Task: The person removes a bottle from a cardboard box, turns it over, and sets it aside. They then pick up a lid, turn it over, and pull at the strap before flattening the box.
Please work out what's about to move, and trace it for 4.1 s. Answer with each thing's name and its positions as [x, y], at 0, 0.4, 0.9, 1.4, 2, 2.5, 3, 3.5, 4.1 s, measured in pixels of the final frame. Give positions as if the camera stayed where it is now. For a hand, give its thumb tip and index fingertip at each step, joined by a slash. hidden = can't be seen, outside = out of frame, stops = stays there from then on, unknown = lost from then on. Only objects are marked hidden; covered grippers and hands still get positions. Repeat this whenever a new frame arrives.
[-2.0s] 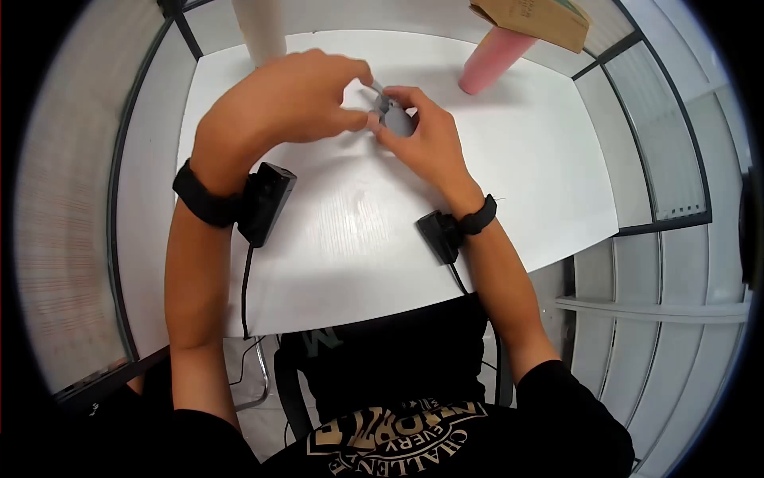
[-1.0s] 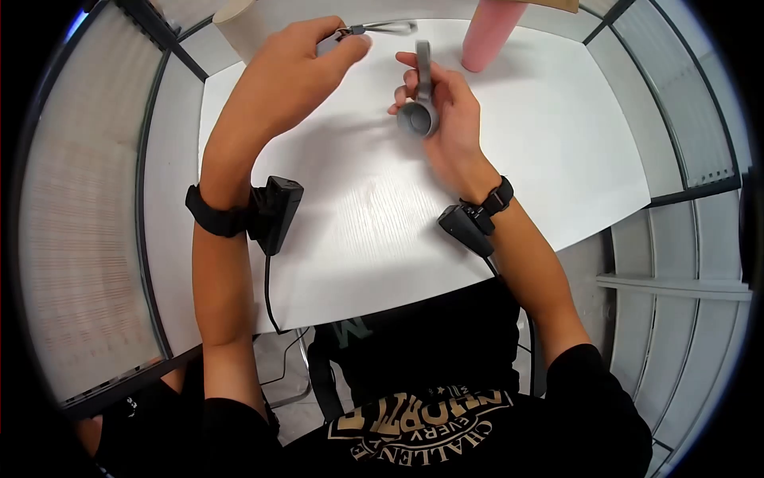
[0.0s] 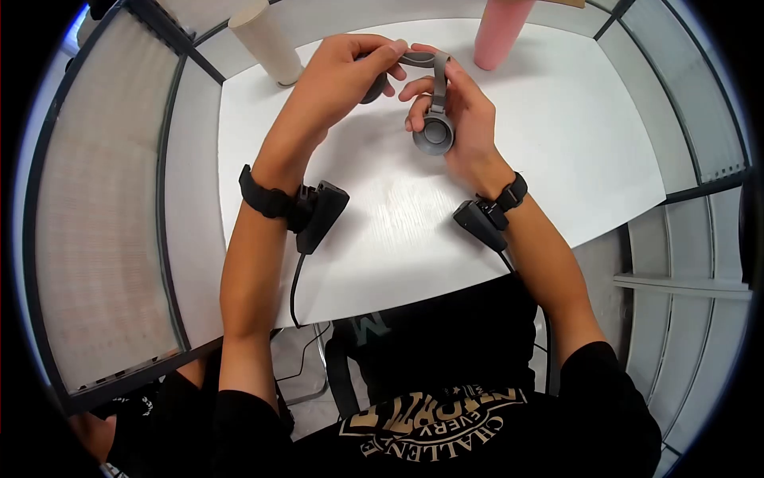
gray lid with loop strap: [375, 86] [384, 84] [373, 60] [389, 69] [404, 72] [384, 75] [386, 96] [381, 99] [382, 118]
gray lid with loop strap: [433, 134] [435, 140] [441, 145] [437, 140] [435, 127] [431, 110] [408, 107] [402, 101] [401, 126]
left hand: [404, 45]/[408, 60] [427, 58]/[430, 64] [423, 59]/[423, 55] [433, 77]/[435, 66] [453, 84]/[445, 72] [433, 56]/[423, 50] [430, 70]/[416, 59] [422, 73]/[410, 63] [432, 84]/[414, 74]
right hand: [451, 64]/[412, 55] [456, 66]/[409, 76] [459, 61]/[399, 68] [455, 77]/[419, 88] [461, 67]/[421, 56] [434, 67]/[426, 54] [436, 66]/[426, 56] [442, 60]/[417, 58] [442, 62]/[423, 62]

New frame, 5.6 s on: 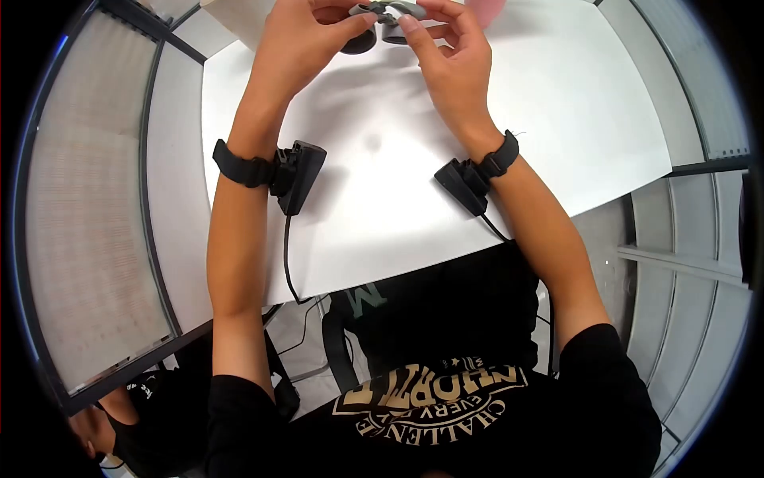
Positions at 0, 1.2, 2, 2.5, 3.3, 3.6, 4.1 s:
gray lid with loop strap: [358, 41] [365, 40] [360, 19] [352, 18] [379, 41] [376, 24] [376, 40]
gray lid with loop strap: [398, 33] [396, 69] [385, 53] [379, 58] [404, 51] [403, 44] [397, 53]
left hand: [372, 19]/[362, 4] [380, 32]/[379, 21] [394, 13]/[397, 5] [394, 16]/[389, 11] [389, 12]/[383, 15] [371, 9]/[361, 11] [396, 13]/[407, 15]
right hand: [402, 25]/[420, 6] [417, 19]/[418, 23] [426, 26]/[409, 11] [414, 23]/[407, 13] [426, 15]/[423, 13] [414, 27]/[418, 21] [427, 16]/[426, 6]

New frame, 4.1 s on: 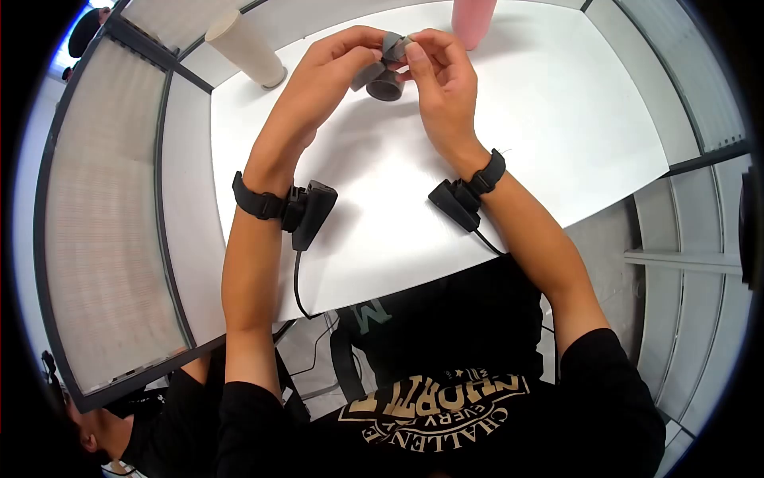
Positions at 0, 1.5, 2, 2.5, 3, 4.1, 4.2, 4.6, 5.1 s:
gray lid with loop strap: [365, 75] [350, 71] [321, 84] [291, 114] [272, 113] [294, 104] [287, 104] [251, 108] [307, 116]
gray lid with loop strap: [386, 86] [384, 92] [388, 106] [353, 81] [362, 54] [356, 66] [357, 66] [375, 63] [352, 95]
left hand: [381, 49]/[393, 48] [351, 23]/[365, 29] [307, 45]/[326, 63] [271, 77]/[292, 96] [235, 80]/[260, 102] [322, 99]/[318, 87] [314, 93]/[311, 84] [272, 82]/[271, 86] [289, 78]/[310, 80]
right hand: [409, 49]/[409, 39] [385, 53]/[388, 32] [370, 78]/[356, 79] [332, 62]/[322, 61] [351, 53]/[342, 50] [343, 69]/[331, 58] [338, 62]/[332, 54] [346, 44]/[348, 46] [334, 55]/[321, 73]

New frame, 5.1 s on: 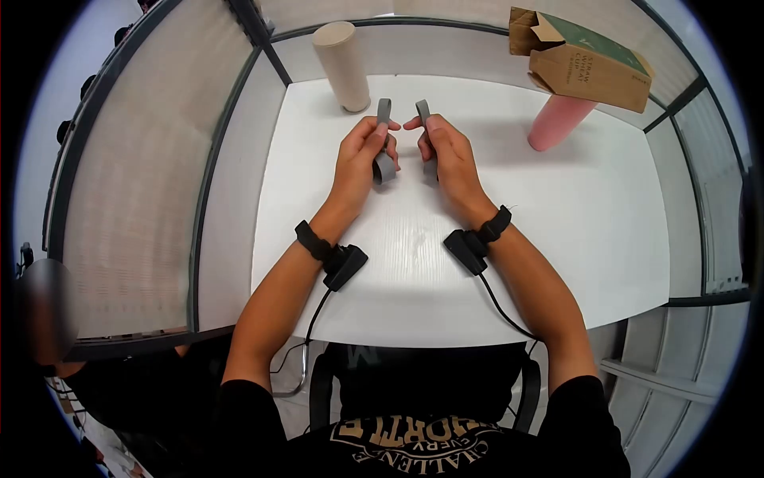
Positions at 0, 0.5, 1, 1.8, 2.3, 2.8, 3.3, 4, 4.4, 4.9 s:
gray lid with loop strap: [383, 166] [382, 165] [383, 177] [383, 174] [385, 175] [385, 177] [379, 181] [379, 183] [382, 172] [378, 177]
gray lid with loop strap: [431, 165] [426, 164] [428, 162] [399, 184] [401, 184] [413, 177] [422, 181] [425, 183] [427, 180] [411, 186]
left hand: [382, 124]/[398, 132] [393, 128]/[403, 130] [397, 133]/[404, 133] [390, 132]/[399, 125] [390, 137]/[402, 127] [393, 139]/[391, 114] [391, 141]/[402, 129] [391, 146]/[394, 133] [391, 138]/[401, 131] [392, 135]/[394, 132]
right hand: [431, 122]/[410, 130] [418, 128]/[420, 122] [409, 131]/[418, 121] [417, 128]/[408, 124] [416, 128]/[413, 127] [411, 130]/[408, 134] [417, 125]/[412, 134] [405, 135]/[404, 137] [416, 128]/[415, 124] [410, 137]/[404, 128]

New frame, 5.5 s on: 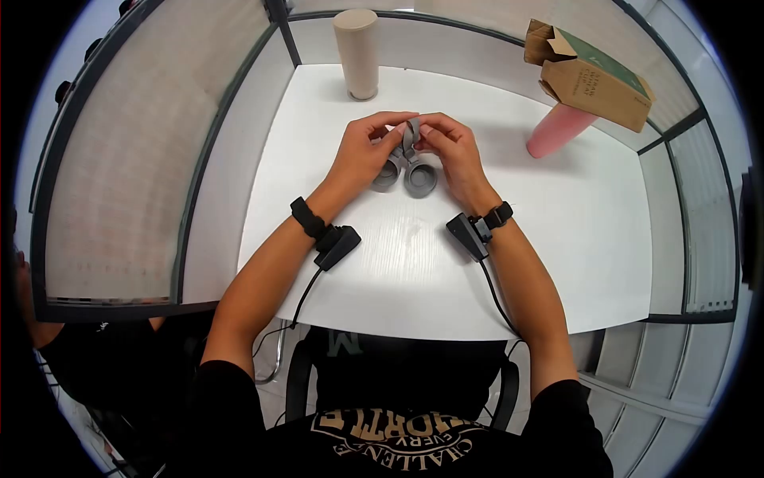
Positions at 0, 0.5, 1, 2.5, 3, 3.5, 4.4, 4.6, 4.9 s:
gray lid with loop strap: [384, 176] [384, 174] [412, 157] [399, 167] [407, 153] [402, 152] [395, 154] [408, 155] [406, 156]
gray lid with loop strap: [420, 179] [427, 174] [424, 163] hidden [426, 159] [424, 161] [416, 166] [429, 164] [424, 167]
left hand: [405, 129]/[411, 124] [400, 126]/[406, 121] [407, 119]/[413, 128] [404, 125]/[396, 134] [409, 131]/[403, 129] [405, 121]/[408, 118] stops
right hand: [425, 127]/[411, 126] [421, 134]/[415, 120] [436, 122]/[432, 118] [438, 123]/[418, 123] [423, 121]/[410, 114] [423, 121]/[417, 116] [418, 126]/[409, 125] [422, 120]/[412, 117] [423, 122]/[410, 124]

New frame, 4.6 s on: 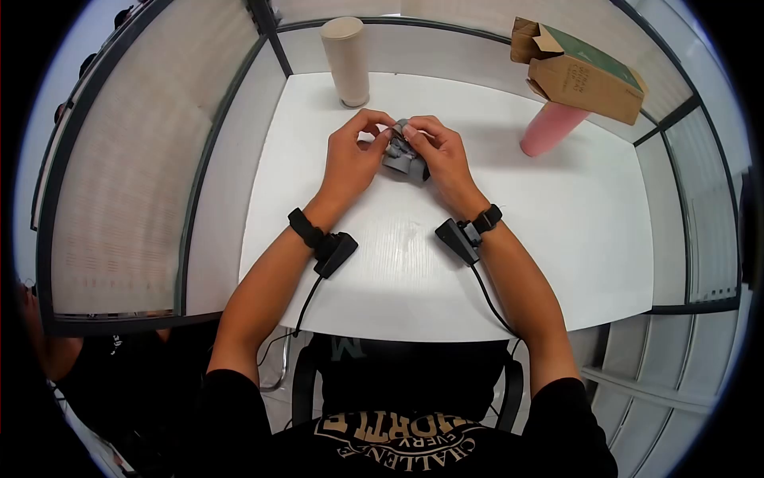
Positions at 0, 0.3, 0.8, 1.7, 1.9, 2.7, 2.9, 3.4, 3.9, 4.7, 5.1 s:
gray lid with loop strap: [398, 161] [396, 163] [392, 161] [403, 178] [392, 177] [389, 167] [390, 160] [388, 169] [393, 162] [392, 163] [395, 150]
gray lid with loop strap: [419, 170] [413, 173] [406, 147] [403, 146] [398, 138] [397, 141] [396, 142] [388, 145] [394, 143] [397, 142] [407, 128]
left hand: [393, 130]/[394, 120] [398, 136]/[397, 123] [379, 121]/[379, 121] [390, 132]/[395, 138] [388, 131]/[392, 134] [388, 122]/[388, 119] [391, 125]/[389, 119] [390, 128]/[391, 124] [391, 128]/[388, 122] [386, 121]/[384, 111] [394, 123]/[388, 100]
right hand: [410, 127]/[400, 124] [410, 129]/[399, 131] [418, 124]/[411, 128] [429, 123]/[414, 124] [427, 124]/[413, 126] [408, 130]/[400, 125] [409, 128]/[402, 124] [417, 126]/[409, 119] [409, 124]/[408, 138] [403, 136]/[397, 125] [398, 135]/[402, 128]

